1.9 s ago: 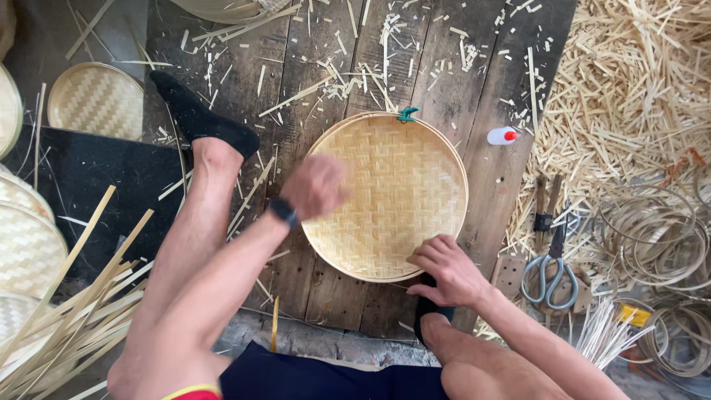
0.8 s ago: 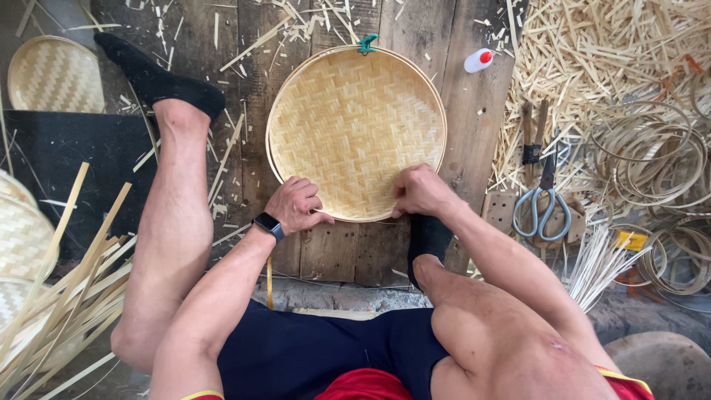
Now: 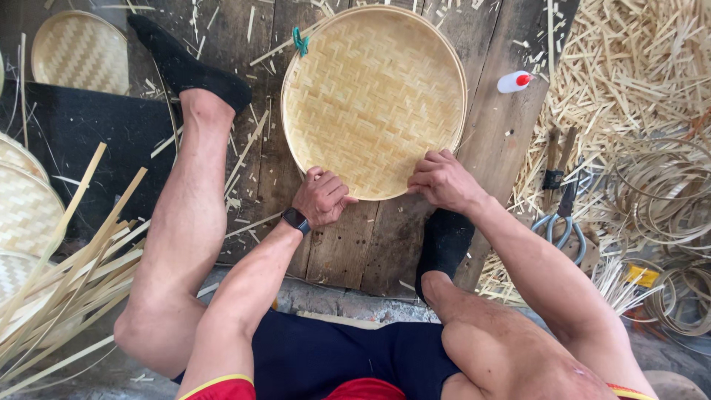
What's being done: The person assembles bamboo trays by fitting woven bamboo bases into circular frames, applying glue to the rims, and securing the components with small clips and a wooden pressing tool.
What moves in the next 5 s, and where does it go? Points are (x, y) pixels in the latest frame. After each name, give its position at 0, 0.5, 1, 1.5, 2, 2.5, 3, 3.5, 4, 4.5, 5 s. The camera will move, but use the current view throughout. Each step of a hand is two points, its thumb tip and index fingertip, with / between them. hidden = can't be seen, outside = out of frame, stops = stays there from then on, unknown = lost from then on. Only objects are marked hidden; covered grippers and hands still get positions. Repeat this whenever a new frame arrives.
round woven bamboo tray: (374, 103) (374, 98) (374, 99) (377, 123) (380, 129) (379, 129) (379, 128) (381, 127) (383, 123) (377, 129) (385, 131)
left hand: (356, 197)/(345, 193) (357, 193)/(347, 191) (358, 196)/(345, 192) (357, 214)/(342, 202) (356, 220)/(344, 205) (358, 215)/(345, 203) (359, 215)/(347, 202) (361, 212)/(349, 200) (363, 214)/(346, 203) (361, 219)/(345, 208) (362, 219)/(345, 209)
right hand: (414, 191)/(413, 185) (413, 185)/(416, 179) (411, 198)/(409, 183) (446, 219)/(438, 191) (379, 47)/(404, 28) (343, 53)/(358, 38) (422, 43)/(434, 45) (460, 80)/(474, 77) (470, 121)/(485, 122) (319, 102)/(301, 78) (337, 117)/(325, 98)

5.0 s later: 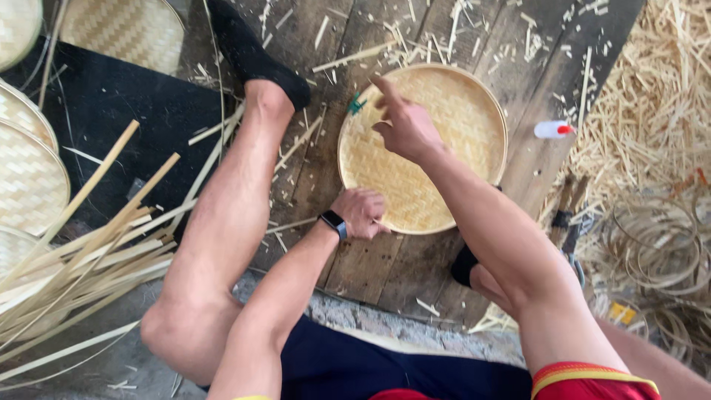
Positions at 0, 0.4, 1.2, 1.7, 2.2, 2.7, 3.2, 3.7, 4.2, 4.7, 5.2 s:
round woven bamboo tray: (422, 149) (423, 140) (426, 143) (421, 144) (415, 143) (418, 143) (418, 145) (415, 134) (404, 129) (409, 132) (401, 132)
small green clip: (355, 106) (355, 106) (355, 104) (329, 145) (329, 145) (329, 145) (329, 145) (329, 145) (324, 113) (323, 115) (367, 55)
left hand: (387, 230)/(372, 219) (389, 226)/(373, 219) (376, 223)/(366, 209) (379, 223)/(371, 220) (374, 223)/(368, 219) (359, 191)/(349, 182) (348, 188)/(342, 195) (381, 223)/(373, 214) (363, 209)/(359, 206) (384, 218)/(374, 215) (380, 227)/(385, 215)
right hand: (384, 129)/(376, 108) (414, 231)/(415, 225) (422, 233)/(425, 230) (407, 235)/(406, 231) (402, 233)/(408, 226) (396, 236)/(415, 226) (388, 235)/(411, 229) (405, 195)/(419, 196) (418, 183)/(424, 193) (425, 181)/(434, 191) (432, 179)/(438, 177)

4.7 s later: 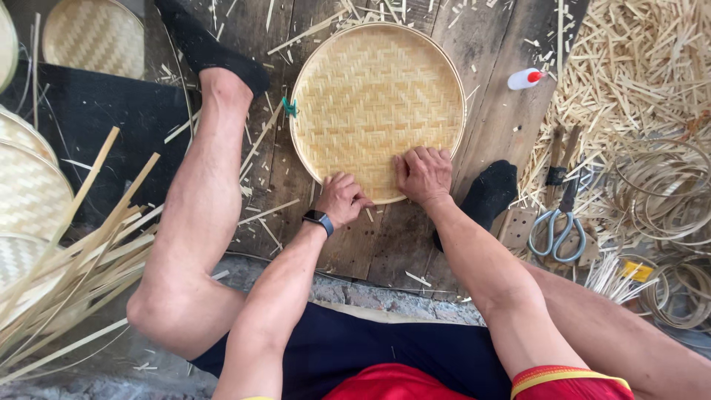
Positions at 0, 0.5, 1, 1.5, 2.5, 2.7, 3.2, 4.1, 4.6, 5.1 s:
round woven bamboo tray: (378, 113) (370, 115) (380, 110) (368, 117) (362, 109) (362, 114) (358, 92) (363, 115) (374, 122) (379, 126)
small green clip: (289, 107) (321, 45) (347, 26) (398, 38) (436, 121) (434, 138) (430, 179) (419, 209) stops
left hand: (367, 201)/(356, 199) (366, 211)/(370, 199) (375, 195)/(365, 195) (395, 201)/(383, 203) (353, 201)/(353, 189) (382, 203)/(381, 190) (360, 185)/(363, 180) (351, 159)/(337, 145) (312, 145)/(290, 150) (315, 140)/(292, 142)
right hand: (397, 158)/(408, 168) (403, 156)/(409, 153) (397, 156)/(410, 157) (399, 150)/(410, 152) (407, 155)/(417, 152) (429, 154)/(429, 131) (426, 174)/(425, 157) (463, 99)/(466, 113) (446, 110)/(465, 108) (449, 100)/(461, 116)

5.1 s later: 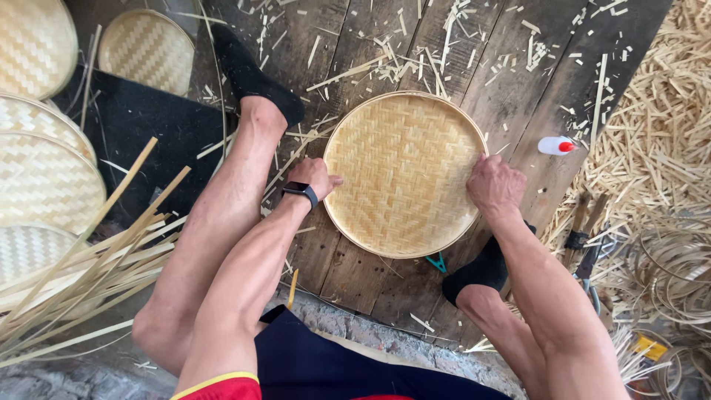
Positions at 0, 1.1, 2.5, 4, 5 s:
round woven bamboo tray: (405, 174) (426, 196) (421, 241) outside outside
left hand: (342, 181)/(320, 180) (363, 161)/(363, 139) (349, 216)/(343, 209) outside (448, 254)/(427, 197)
right hand: (478, 156)/(488, 172) (507, 170)/(530, 131) (517, 215)/(510, 208) (550, 160)/(560, 147) outside

